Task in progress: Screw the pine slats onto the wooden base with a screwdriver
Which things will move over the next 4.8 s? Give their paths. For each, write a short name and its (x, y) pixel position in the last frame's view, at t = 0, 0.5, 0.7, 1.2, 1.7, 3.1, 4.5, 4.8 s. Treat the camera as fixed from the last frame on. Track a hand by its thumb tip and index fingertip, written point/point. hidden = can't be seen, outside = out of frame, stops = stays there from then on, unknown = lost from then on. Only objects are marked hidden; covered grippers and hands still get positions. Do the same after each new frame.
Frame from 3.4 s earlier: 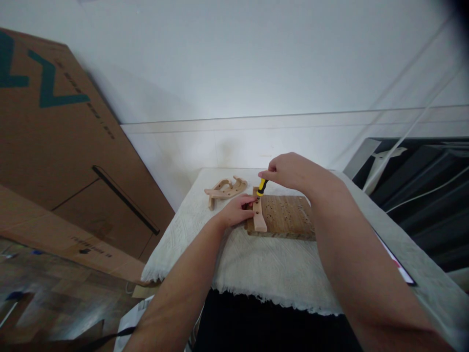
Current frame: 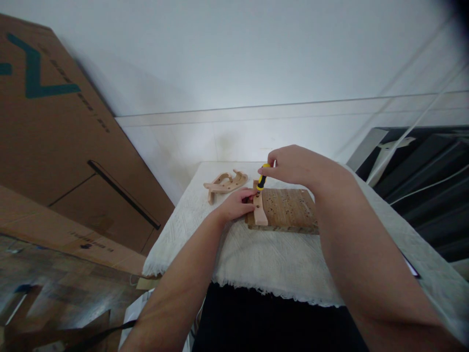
yellow and black screwdriver: (262, 179) (263, 178) (263, 179) (263, 181) (263, 179) (264, 179) (266, 167) (265, 166)
left hand: (255, 208)/(260, 201) (254, 208)/(261, 199) (254, 208)/(261, 197) (255, 208)/(261, 198) (254, 208)/(261, 199) (254, 208)/(260, 199) (234, 183)/(239, 182) (235, 182)/(240, 183)
right hand: (259, 170)/(270, 171) (269, 170)/(264, 169) (264, 170)/(266, 169) (258, 168)/(272, 170) (264, 170)/(263, 169) (261, 171)/(267, 171) (273, 154)/(277, 160) (273, 153)/(278, 159)

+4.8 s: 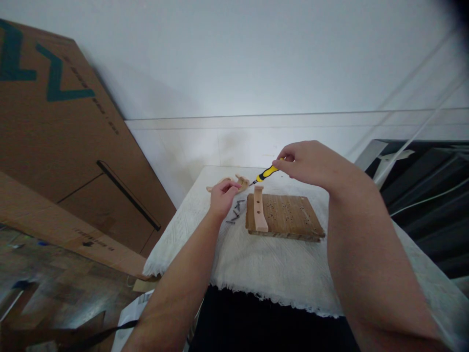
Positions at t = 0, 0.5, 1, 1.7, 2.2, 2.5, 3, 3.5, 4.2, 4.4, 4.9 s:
yellow and black screwdriver: (267, 173) (259, 184) (261, 183) (275, 183) (271, 183) (272, 183) (269, 187) (268, 188) (267, 192) (265, 194) (262, 194)
small dark screw: (241, 201) (241, 201) (242, 201) hidden hidden hidden (260, 205) (260, 207) hidden hidden hidden
left hand: (237, 187)/(241, 188) (238, 200)/(238, 202) (238, 206)/(239, 205) (261, 209)/(263, 206) (260, 208)/(261, 207) (260, 211)/(261, 210) stops
right hand: (274, 161)/(279, 166) (261, 175)/(265, 176) (261, 176)/(266, 176) (278, 172)/(280, 175) (274, 171)/(278, 175) (274, 172)/(278, 175) (270, 176)/(275, 180) (270, 177)/(274, 180) (267, 184)/(272, 186) (265, 191)/(272, 193) (259, 193)/(266, 193)

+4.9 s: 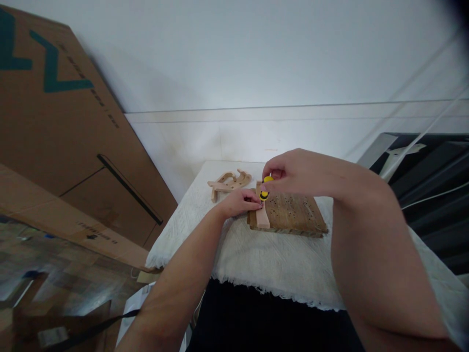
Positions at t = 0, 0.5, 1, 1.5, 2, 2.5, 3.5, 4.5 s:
yellow and black screwdriver: (265, 189) (267, 181) (266, 180) (262, 180) (266, 179) (266, 180) (270, 182) (262, 180)
right hand: (262, 187)/(269, 188) (270, 168)/(264, 171) (268, 171)/(262, 175) (261, 168)/(258, 168) (265, 165)/(263, 167) (264, 166)/(262, 168) (270, 173)/(267, 172) (261, 171)/(253, 165)

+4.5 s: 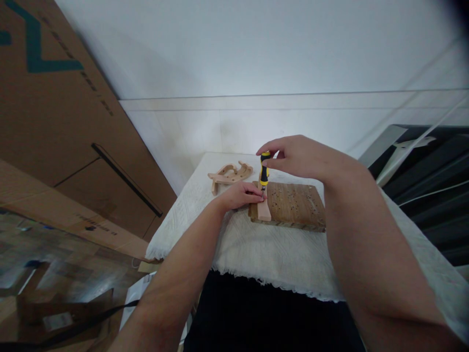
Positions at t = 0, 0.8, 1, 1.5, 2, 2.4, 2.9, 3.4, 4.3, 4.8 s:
right hand: (265, 161)/(256, 155) (268, 160)/(261, 160) (265, 158)/(272, 161) (271, 158)/(268, 162) (274, 158)/(267, 158) (266, 158)/(263, 159) (266, 158)/(265, 163) (268, 158)/(272, 161) (270, 159)/(264, 162) (265, 156)/(259, 160)

